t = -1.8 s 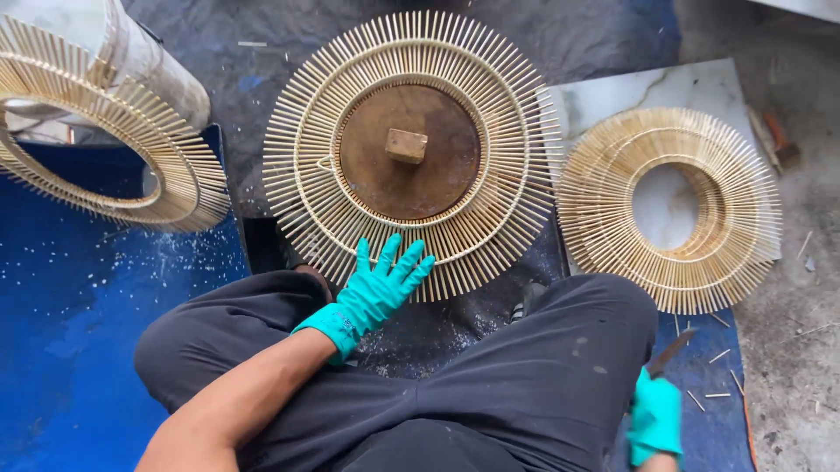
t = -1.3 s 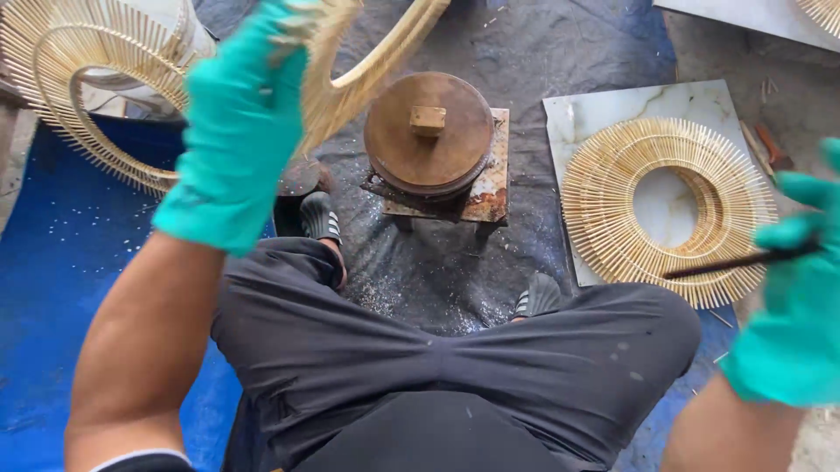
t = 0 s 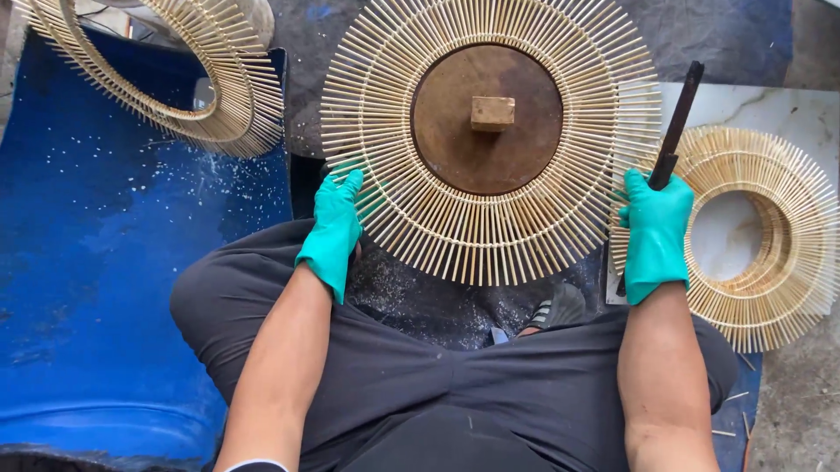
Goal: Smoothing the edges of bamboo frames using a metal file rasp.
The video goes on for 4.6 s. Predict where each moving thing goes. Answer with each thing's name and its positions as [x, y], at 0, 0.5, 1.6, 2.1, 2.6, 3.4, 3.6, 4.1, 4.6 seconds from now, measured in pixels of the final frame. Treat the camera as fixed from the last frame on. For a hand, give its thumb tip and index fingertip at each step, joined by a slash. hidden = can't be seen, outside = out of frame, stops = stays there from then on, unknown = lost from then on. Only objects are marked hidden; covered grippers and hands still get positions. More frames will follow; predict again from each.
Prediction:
large round bamboo spoke frame: [488, 121] [496, 126] [490, 104] [492, 108] [500, 104] [501, 111] [514, 107] [508, 105] [497, 114]
long dark metal file: [664, 164] [668, 167] [710, 150] [558, 125] [575, 106] [568, 125] [571, 138] [559, 129] [695, 241]
round wooden turntable with center block: [487, 119] [510, 122] [505, 99] [504, 92] [507, 94] [512, 100] [533, 95] [525, 86] [506, 110]
left hand: [356, 175]/[354, 165] [532, 174]/[548, 92] [520, 184]/[529, 103] [462, 179]/[427, 110] [468, 184]/[436, 112] [461, 184]/[432, 106] [453, 163]/[449, 72] [469, 178]/[436, 101] [501, 180]/[465, 123]
right hand: [631, 170]/[637, 180] [639, 177]/[647, 184] [675, 174]/[683, 174] [546, 158]/[579, 93] [560, 138]/[595, 85] [559, 156]/[588, 98] [556, 166]/[600, 116] [543, 147]/[583, 101] [686, 232]/[674, 218]

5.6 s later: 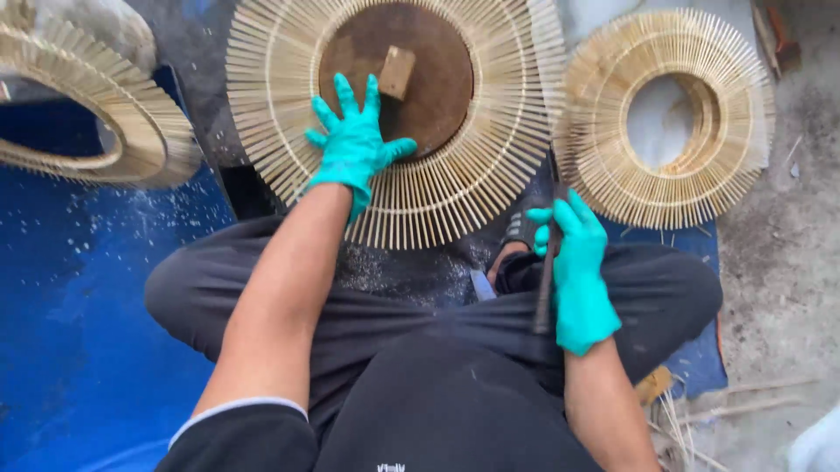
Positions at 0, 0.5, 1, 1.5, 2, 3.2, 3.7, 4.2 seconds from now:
large round bamboo spoke frame: [395, 83] [390, 84] [399, 91] [407, 92] [387, 88] [391, 102] stops
round wooden turntable with center block: [396, 80] [392, 80] [400, 87] [407, 90] [389, 86] [391, 101] stops
left hand: [413, 154]/[367, 78] [408, 155]/[368, 77] [423, 147]/[371, 75] [420, 155]/[377, 77] [398, 162]/[363, 79] [411, 165]/[362, 85] [404, 171]/[364, 88] [391, 168]/[366, 84]
right hand: [559, 199]/[556, 183] [563, 201]/[559, 190] [567, 203]/[559, 197] [571, 199]/[566, 194] [559, 204]/[560, 191] [555, 206]/[547, 203] [563, 203]/[559, 194] [555, 201]/[548, 195]

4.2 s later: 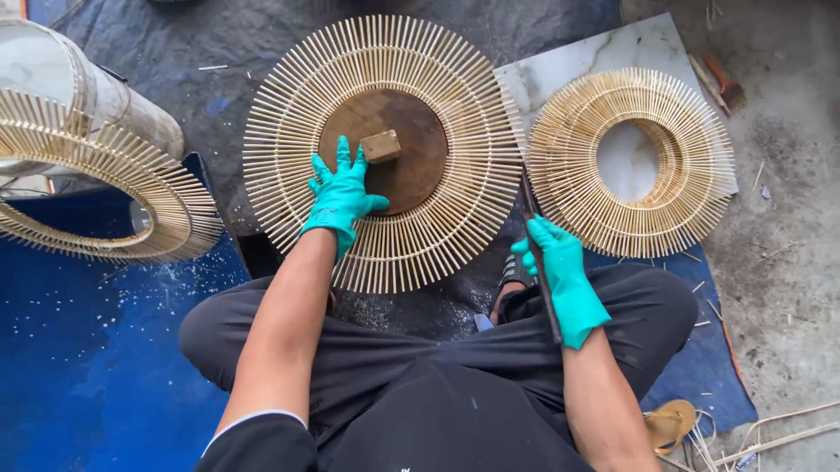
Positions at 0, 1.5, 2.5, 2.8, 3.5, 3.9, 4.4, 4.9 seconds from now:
large round bamboo spoke frame: [383, 152] [384, 148] [389, 153] [386, 154] [389, 161] [397, 182] [395, 182] [392, 178]
long dark metal file: [538, 249] [538, 246] [545, 237] [546, 247] [546, 242] [548, 253] [538, 256] [536, 266]
round wooden turntable with center block: [382, 151] [383, 145] [391, 150] [389, 151] [390, 158] [397, 173] [394, 173] [390, 171]
left hand: [388, 210]/[361, 144] [408, 203]/[363, 151] [400, 210]/[367, 147] [393, 214]/[368, 147] [381, 216]/[372, 146] [382, 226]/[379, 158] [388, 231]/[377, 164] [417, 216]/[371, 167]

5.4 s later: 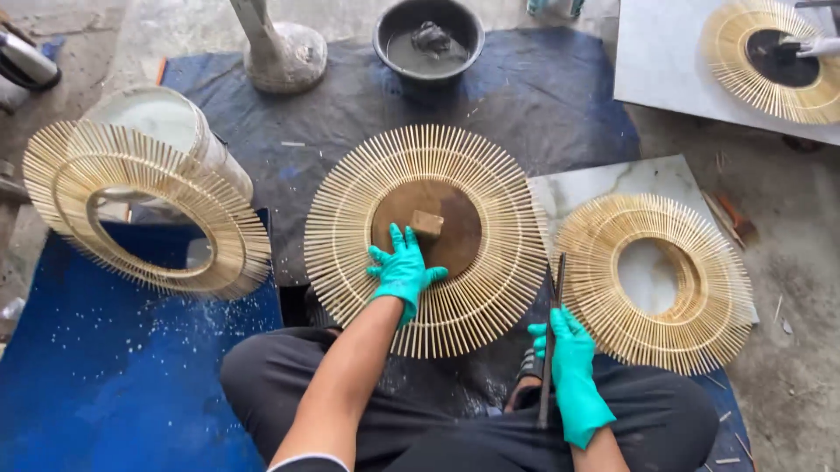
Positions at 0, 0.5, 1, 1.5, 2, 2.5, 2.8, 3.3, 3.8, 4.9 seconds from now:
large round bamboo spoke frame: [425, 237] [423, 211] [422, 207] [422, 206] [415, 206] [416, 201] [420, 197] [422, 203] stops
long dark metal file: [551, 340] [554, 328] [555, 315] [560, 311] [534, 341] [582, 315] [554, 312] [560, 309] stops
round wooden turntable with center block: [425, 231] [423, 207] [421, 205] [422, 204] [416, 205] [416, 199] [420, 195] [421, 201] stops
left hand: [446, 270]/[404, 224] [445, 252]/[401, 207] [447, 251]/[402, 206] [446, 252]/[403, 204] [447, 247]/[397, 207] [446, 245]/[398, 203] [445, 246]/[402, 200] [441, 254]/[404, 202] stops
right hand: [556, 310]/[549, 305] [551, 296]/[543, 296] [557, 293]/[555, 281] [560, 288]/[559, 277] [536, 312]/[530, 306] [587, 288]/[576, 274] [561, 290]/[556, 278] stops

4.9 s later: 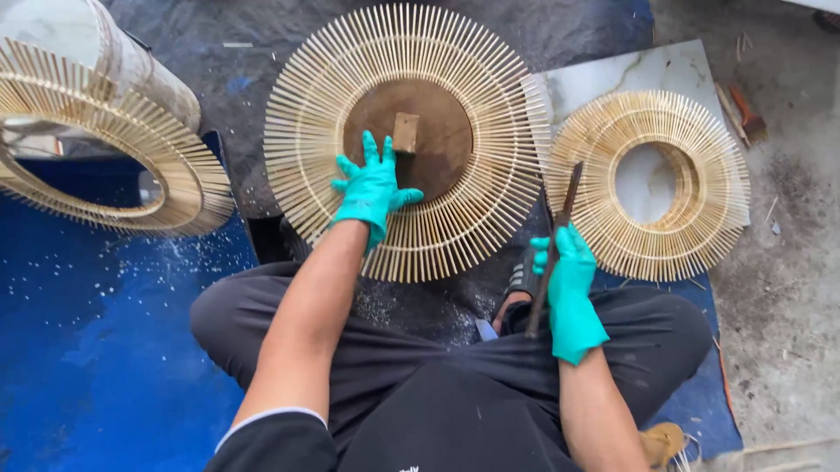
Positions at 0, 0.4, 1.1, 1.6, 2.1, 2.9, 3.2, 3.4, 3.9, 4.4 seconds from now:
left hand: [421, 200]/[387, 138] [419, 203]/[388, 137] [443, 193]/[391, 145] [437, 198]/[388, 143] [432, 201]/[390, 143] [422, 207]/[398, 144] [433, 193]/[396, 143] [433, 197]/[397, 144] [427, 201]/[398, 146] [419, 203]/[400, 144]
right hand: [562, 231]/[558, 221] [562, 231]/[556, 220] [559, 242]/[551, 233] [550, 237]/[543, 229] [557, 235]/[555, 224] [558, 230]/[553, 220] [552, 229]/[545, 223] [549, 226]/[542, 223] [562, 229]/[553, 223] [567, 224]/[560, 218]

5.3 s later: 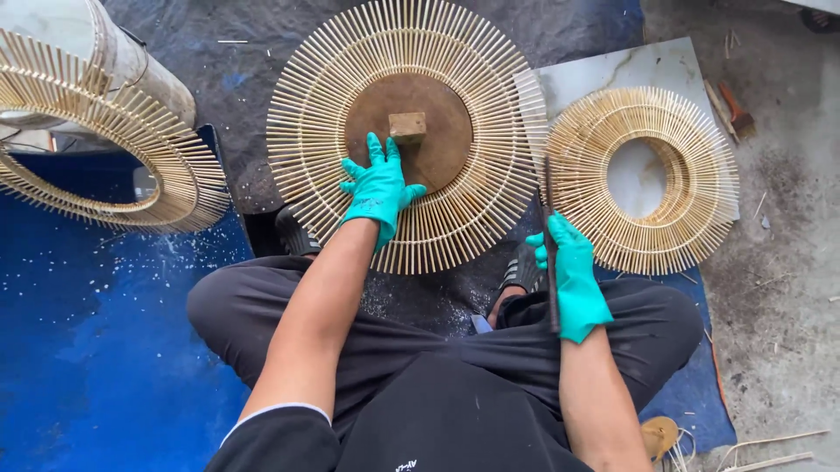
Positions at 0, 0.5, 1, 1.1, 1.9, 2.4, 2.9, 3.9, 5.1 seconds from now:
long dark metal file: [551, 244] [546, 264] [547, 262] [549, 255] [542, 264] [550, 253] [556, 247] [552, 260] [561, 248]
right hand: [553, 220]/[545, 215] [549, 241]/[546, 232] [547, 238]/[542, 229] [553, 232]/[551, 220] [540, 233]/[532, 231] [555, 226]/[545, 226] [563, 227]/[557, 223] [548, 227]/[542, 223] [564, 224]/[555, 218]

